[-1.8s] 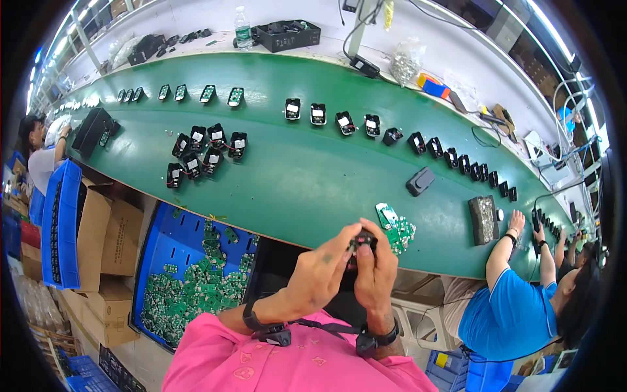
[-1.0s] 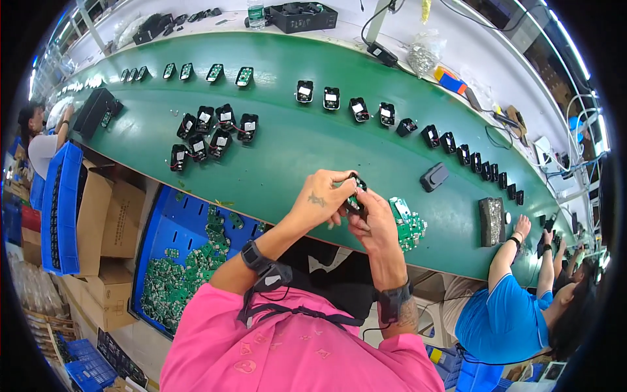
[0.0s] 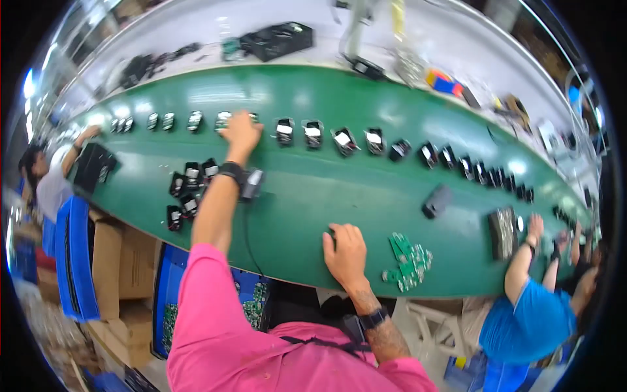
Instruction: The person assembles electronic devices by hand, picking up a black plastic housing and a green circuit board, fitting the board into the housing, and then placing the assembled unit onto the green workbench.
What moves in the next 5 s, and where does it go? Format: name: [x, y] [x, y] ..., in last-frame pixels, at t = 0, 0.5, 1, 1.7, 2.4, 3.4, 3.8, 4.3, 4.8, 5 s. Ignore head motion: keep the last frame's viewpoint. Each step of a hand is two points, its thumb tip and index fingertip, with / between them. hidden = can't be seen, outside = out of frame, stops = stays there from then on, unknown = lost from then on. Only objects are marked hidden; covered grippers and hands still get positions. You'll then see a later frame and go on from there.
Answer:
black housing with green circuit board: [251, 119] [233, 124] stops
black plastic housing: [284, 131] [278, 128] [346, 240] [345, 236] [345, 236] [348, 244] [350, 267] [352, 252] [354, 257] [354, 259]
green circuit board: hidden hidden hidden [354, 296] [338, 247] [344, 245] [343, 264] [353, 269] [352, 275] [345, 282]
left hand: [257, 127]/[242, 116] [288, 141]/[275, 125] [356, 253]/[352, 224] [344, 298]/[342, 296] [300, 259]/[306, 262] [343, 252]/[344, 223] [346, 272]/[357, 241] [344, 280]/[335, 241] [342, 284]/[337, 251] [341, 284]/[344, 255]
right hand: [329, 235]/[334, 228] [398, 238]/[409, 230] [400, 241]/[407, 242] [357, 291]/[354, 279] [349, 250]/[351, 250] [357, 249]/[363, 243] [353, 272]/[351, 267] [362, 281]/[361, 279] stops

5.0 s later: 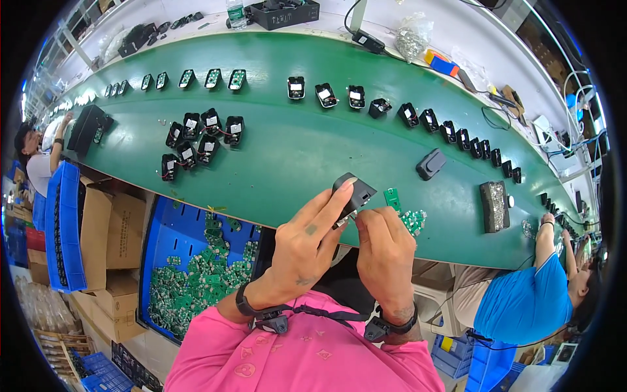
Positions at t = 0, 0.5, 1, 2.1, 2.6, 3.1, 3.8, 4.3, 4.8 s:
black plastic housing: [355, 193] [349, 194] [345, 196] [333, 197] [352, 210] [353, 210] [356, 215] [363, 217] [336, 183]
green circuit board: [345, 219] [345, 214] hidden [342, 215] [354, 225] [351, 221] [355, 215] [344, 196] [335, 182]
left hand: [340, 221]/[345, 184] [335, 223]/[345, 182] [333, 225]/[346, 185] [330, 200]/[336, 184] [345, 226]/[346, 186] [339, 220]/[346, 187] [345, 216]/[348, 190] [349, 223]/[355, 193] [335, 198]/[337, 159]
right hand: [362, 226]/[362, 217] [357, 225]/[355, 216] [355, 222]/[355, 220] [356, 226]/[362, 216] [370, 214]/[367, 219] [364, 219]/[362, 220] [363, 215]/[364, 201] [367, 216]/[367, 197] [342, 184]/[345, 178]

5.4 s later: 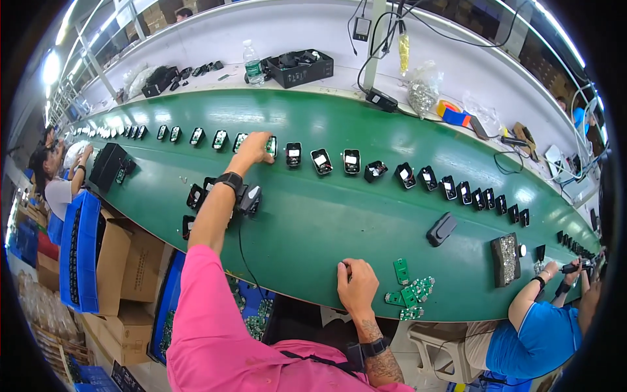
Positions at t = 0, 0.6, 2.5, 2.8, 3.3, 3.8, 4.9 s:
black plastic housing: [293, 154] [305, 177] [355, 261] [353, 267] [360, 280] [359, 283] [366, 292]
green circuit board: hidden hidden [349, 253] [348, 261] [349, 274] [358, 274] [365, 281]
left hand: [268, 164]/[269, 136] [291, 189]/[291, 166] [347, 261]/[353, 242] [346, 266]/[354, 245] [349, 280]/[355, 248] [348, 280]/[343, 242] [358, 286]/[355, 247]
right hand: [342, 265]/[346, 264] [393, 270]/[403, 267] [361, 258]/[363, 266] [361, 265]/[364, 271] [360, 272]/[360, 270] [364, 283]/[366, 281] [373, 287]/[373, 285]

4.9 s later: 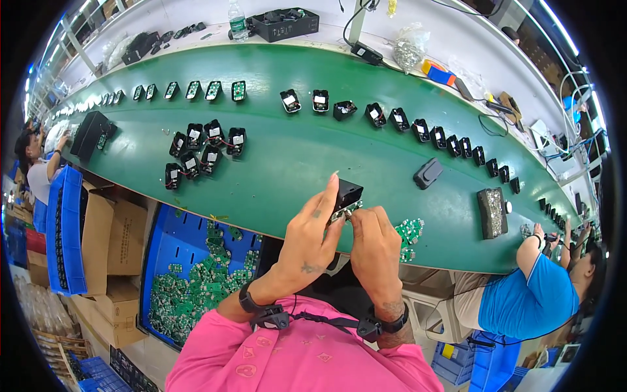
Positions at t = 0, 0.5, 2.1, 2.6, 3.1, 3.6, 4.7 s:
black plastic housing: [347, 194] [345, 196] [347, 209] [361, 217] [376, 222] [387, 232] [405, 239]
green circuit board: [347, 211] [343, 215] [348, 232] [362, 228] [375, 226] [384, 235] hidden
left hand: [339, 218]/[334, 173] [337, 222]/[338, 179] [342, 219]/[342, 187] [346, 229]/[357, 195] [357, 226]/[362, 201] [362, 235]/[363, 204] [371, 222]/[378, 197]
right hand: [355, 219]/[355, 217] [354, 222]/[354, 219] [364, 226]/[361, 228] [370, 223]/[367, 226] [374, 221]/[376, 222] [380, 223]/[380, 205] [391, 221]/[392, 199]

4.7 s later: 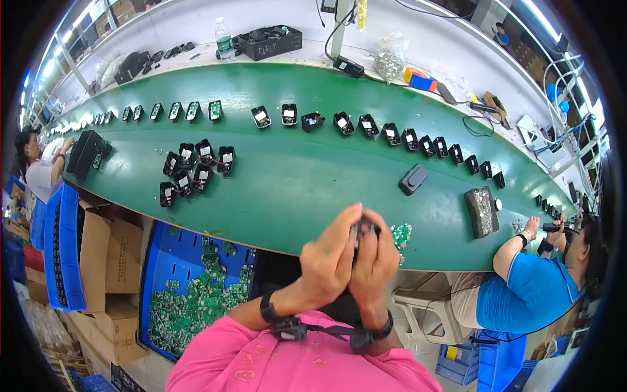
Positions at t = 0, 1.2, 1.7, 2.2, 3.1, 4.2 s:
black plastic housing: [363, 233] [346, 210] [277, 138] [220, 107] stops
black plastic housing: [261, 117] [261, 117] [261, 117] [261, 117] [317, 219] [320, 221]
green circuit board: hidden [346, 210] [278, 138] [221, 107] [216, 108] [216, 108]
green circuit board: hidden hidden [395, 237] [395, 237] [395, 237] [323, 242]
left hand: [348, 224]/[352, 200] [335, 210]/[351, 181] [278, 157]/[274, 127] [229, 121]/[216, 101] [310, 236]/[323, 202] [313, 248]/[314, 245]
right hand: [368, 223]/[368, 202] [348, 212]/[346, 192] [324, 205]/[332, 187] [310, 217]/[317, 208] [394, 241]/[411, 231] [339, 244]/[338, 244]

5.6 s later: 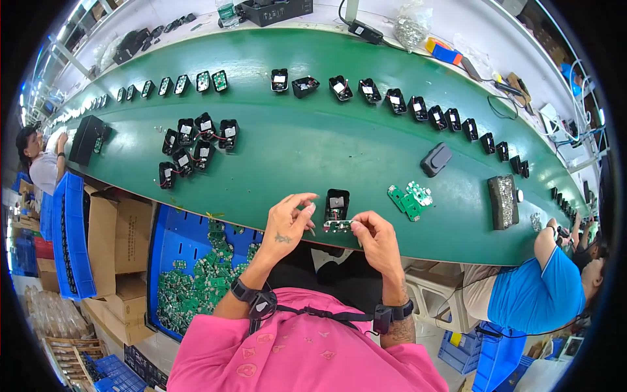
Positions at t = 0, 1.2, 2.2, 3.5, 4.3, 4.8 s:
black plastic housing: [337, 205] [340, 207] [352, 219] [349, 213] [348, 208] [354, 214]
green circuit board: [338, 226] [338, 211] [343, 229] [344, 229] [344, 233] hidden
left hand: [312, 207]/[314, 198] [333, 213]/[338, 190] [344, 234]/[348, 199] [343, 239]/[341, 197] [337, 236]/[340, 195] [338, 241]/[352, 206]
right hand: [355, 223]/[354, 225] [351, 205]/[350, 203] [350, 233]/[351, 225] [351, 236]/[355, 233] [356, 235]/[359, 234] [358, 238]/[360, 234]

